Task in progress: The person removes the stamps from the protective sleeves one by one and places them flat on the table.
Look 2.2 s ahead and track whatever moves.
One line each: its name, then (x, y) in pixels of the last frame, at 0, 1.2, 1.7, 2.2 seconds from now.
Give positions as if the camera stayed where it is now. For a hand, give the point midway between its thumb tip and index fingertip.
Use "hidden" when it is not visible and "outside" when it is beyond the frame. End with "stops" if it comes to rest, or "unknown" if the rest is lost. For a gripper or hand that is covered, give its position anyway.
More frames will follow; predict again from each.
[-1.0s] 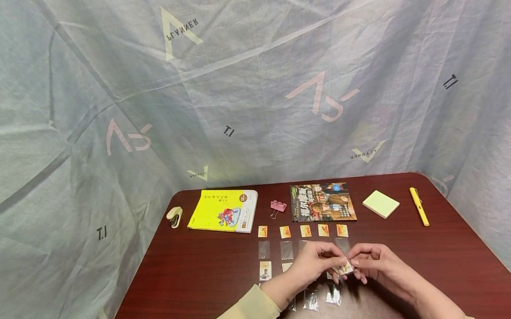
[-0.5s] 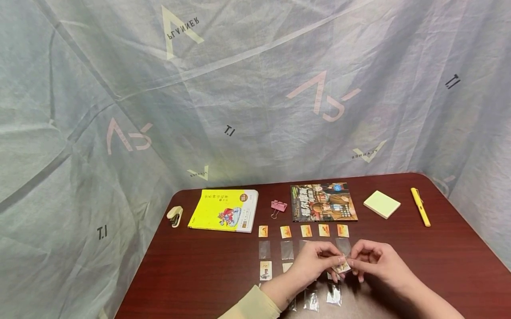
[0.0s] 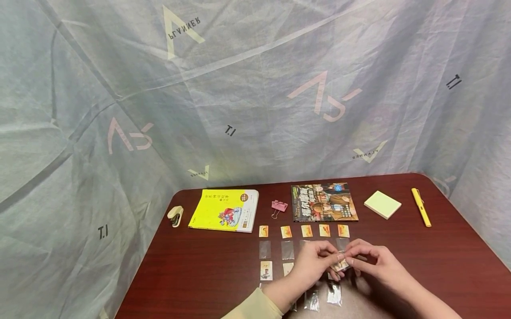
cream illustrated postage stamp: (340, 263) (358, 252) (359, 261) (356, 274)
clear plastic stamp sleeve: (340, 265) (354, 271) (356, 291) (366, 306)
left hand: (346, 258) (350, 275) (359, 299) (357, 309)
right hand: (350, 260) (365, 249) (363, 257) (361, 270)

